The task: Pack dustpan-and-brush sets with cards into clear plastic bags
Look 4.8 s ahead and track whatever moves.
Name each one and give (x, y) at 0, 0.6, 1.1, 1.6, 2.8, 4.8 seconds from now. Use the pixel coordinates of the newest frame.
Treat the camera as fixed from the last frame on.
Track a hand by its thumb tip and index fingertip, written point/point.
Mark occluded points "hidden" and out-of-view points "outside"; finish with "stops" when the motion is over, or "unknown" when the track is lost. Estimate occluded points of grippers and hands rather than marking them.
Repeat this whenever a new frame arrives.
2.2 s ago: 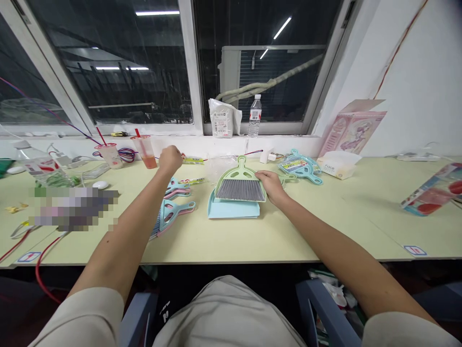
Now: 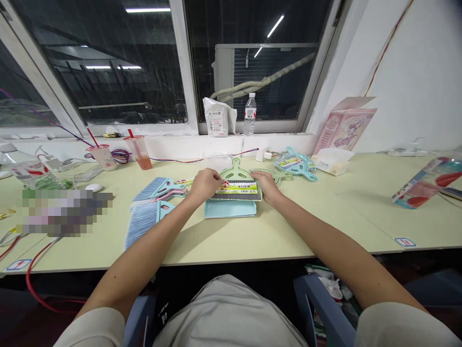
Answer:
green dustpan-and-brush set: (236, 181) (236, 181) (237, 181) (236, 181) (182, 166) (200, 167)
yellow printed label card: (238, 188) (237, 187) (239, 187) (239, 188) (182, 169) (198, 170)
left hand: (223, 182)/(222, 185) (228, 181)/(217, 173) (231, 182)/(227, 174) (232, 186)/(228, 183) (160, 165)/(164, 160) (173, 157)/(180, 155)
right hand: (250, 174)/(249, 175) (249, 176)/(250, 175) (249, 175)/(249, 175) (248, 175)/(249, 175) (236, 165)/(238, 163) unknown

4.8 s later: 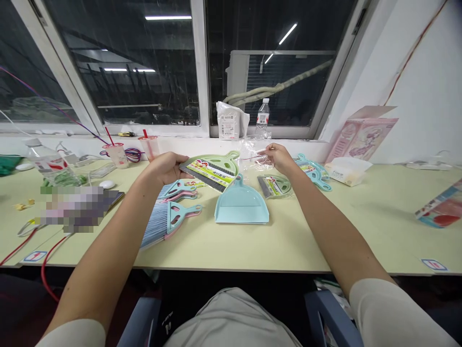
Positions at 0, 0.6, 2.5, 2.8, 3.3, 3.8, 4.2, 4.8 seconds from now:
green dustpan-and-brush set: (212, 170) (212, 181) (215, 187) (218, 188) (221, 186) (225, 186) (229, 186) (232, 185)
yellow printed label card: (211, 173) (208, 184) (211, 188) (214, 189) (217, 189) (220, 188) (224, 189) (226, 188)
clear plastic bag: hidden (246, 163) (248, 171) (245, 176) (247, 180) (246, 180) (244, 184) (243, 185)
left hand: (187, 159)/(193, 157) (189, 167)/(195, 165) (193, 172)/(198, 169) (196, 171)/(203, 170) (199, 173)/(206, 172) (203, 172)/(208, 171) (206, 172)/(212, 173) (207, 168)/(213, 172)

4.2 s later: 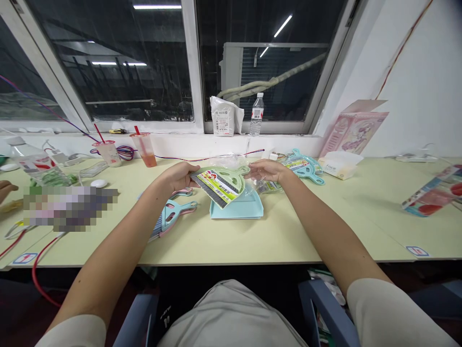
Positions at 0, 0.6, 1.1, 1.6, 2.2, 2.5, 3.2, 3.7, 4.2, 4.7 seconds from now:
green dustpan-and-brush set: (224, 182) (227, 181) (224, 173) (225, 172) (221, 174) (220, 175) (221, 173) (223, 168) (224, 171) (225, 172)
yellow printed label card: (219, 185) (221, 184) (219, 174) (218, 173) (215, 175) (212, 175) (215, 173) (218, 167) (217, 170) (219, 171)
clear plastic bag: (239, 180) (238, 181) (235, 177) (234, 176) (231, 179) stops
left hand: (201, 169)/(207, 170) (201, 165)/(208, 169) (209, 178)/(218, 169) (209, 177)/(214, 174) (212, 177)/(211, 174) (211, 178)/(209, 175) (201, 175)/(206, 174) (206, 175)/(211, 170) (204, 170)/(208, 168) (205, 177)/(208, 172)
right hand: (249, 167)/(248, 168) (251, 162)/(252, 160) (252, 161)/(256, 160) (255, 165)/(256, 163) (249, 168)/(250, 168) (248, 176)/(251, 172) (251, 175)/(255, 172) stops

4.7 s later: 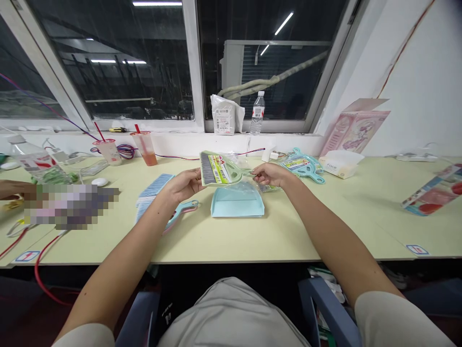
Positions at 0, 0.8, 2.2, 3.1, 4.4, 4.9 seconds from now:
green dustpan-and-brush set: (225, 171) (228, 189) (235, 182) (230, 176) (232, 177) (232, 183)
yellow printed label card: (219, 170) (223, 190) (233, 181) (224, 175) (227, 176) (228, 185)
clear plastic bag: (231, 175) (232, 191) (236, 183) (232, 179) (234, 178) (232, 185)
left hand: (205, 175)/(209, 170) (203, 170)/(202, 171) (208, 172)/(206, 173) (220, 186)/(219, 183) (207, 171)/(197, 170) (199, 171)/(195, 170)

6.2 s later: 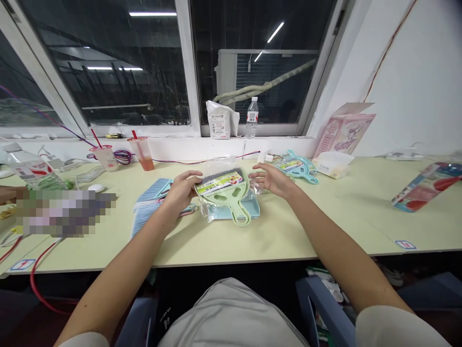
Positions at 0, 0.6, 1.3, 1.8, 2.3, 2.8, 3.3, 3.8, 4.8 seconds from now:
green dustpan-and-brush set: (228, 192) (234, 201) (239, 202) (243, 201) (241, 202) (238, 206) (238, 206) (238, 197) (234, 189)
yellow printed label card: (220, 183) (230, 190) (234, 190) (238, 192) (237, 193) (235, 197) (236, 194) (237, 187) (230, 180)
clear plastic bag: (227, 193) (232, 201) (237, 200) (241, 201) (240, 201) (237, 205) (238, 205) (237, 196) (234, 187)
left hand: (204, 180)/(202, 175) (208, 180)/(209, 180) (213, 183)/(215, 182) (202, 189)/(217, 189) (212, 193)/(225, 191) (215, 190)/(232, 194) (228, 185)/(247, 180) (227, 180)/(221, 171) (219, 174)/(213, 167)
right hand: (255, 166)/(254, 169) (247, 180)/(247, 179) (249, 183)/(248, 177) (253, 182)/(250, 177) (252, 183)/(249, 177) (247, 184)/(246, 179) (251, 180)/(247, 178) (249, 178)/(253, 174) (259, 170)/(259, 165)

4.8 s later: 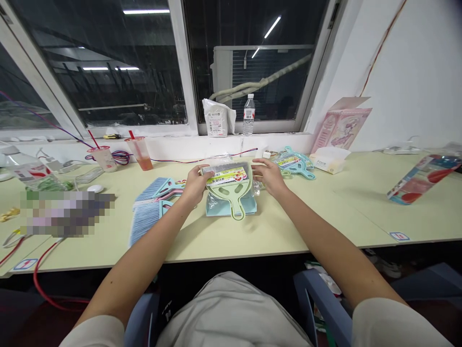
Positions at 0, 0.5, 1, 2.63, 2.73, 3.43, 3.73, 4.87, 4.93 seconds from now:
green dustpan-and-brush set: (231, 186) (224, 167) (249, 166) (265, 176) stops
yellow printed label card: (227, 177) (220, 166) (242, 166) (258, 176) stops
clear plastic bag: (231, 184) (224, 171) (249, 168) (264, 177) stops
stack of dustpans, light blue on top: (231, 202) (231, 202) (231, 202) (231, 202) (231, 202) (218, 182) (222, 181) (228, 188) (228, 188)
left hand: (215, 172)/(209, 166) (209, 167)/(197, 170) (214, 164)/(204, 167) (218, 178)/(217, 174) (220, 183)/(220, 178) (217, 190)/(218, 184) (212, 188)/(216, 188) (188, 205)/(190, 204) (189, 207)/(191, 208)
right hand: (255, 167)/(256, 162) (244, 184)/(248, 177) (264, 171)/(261, 168) (279, 171)/(271, 162) (271, 165)/(265, 161) (241, 184)/(242, 186) (240, 181)/(237, 183) stops

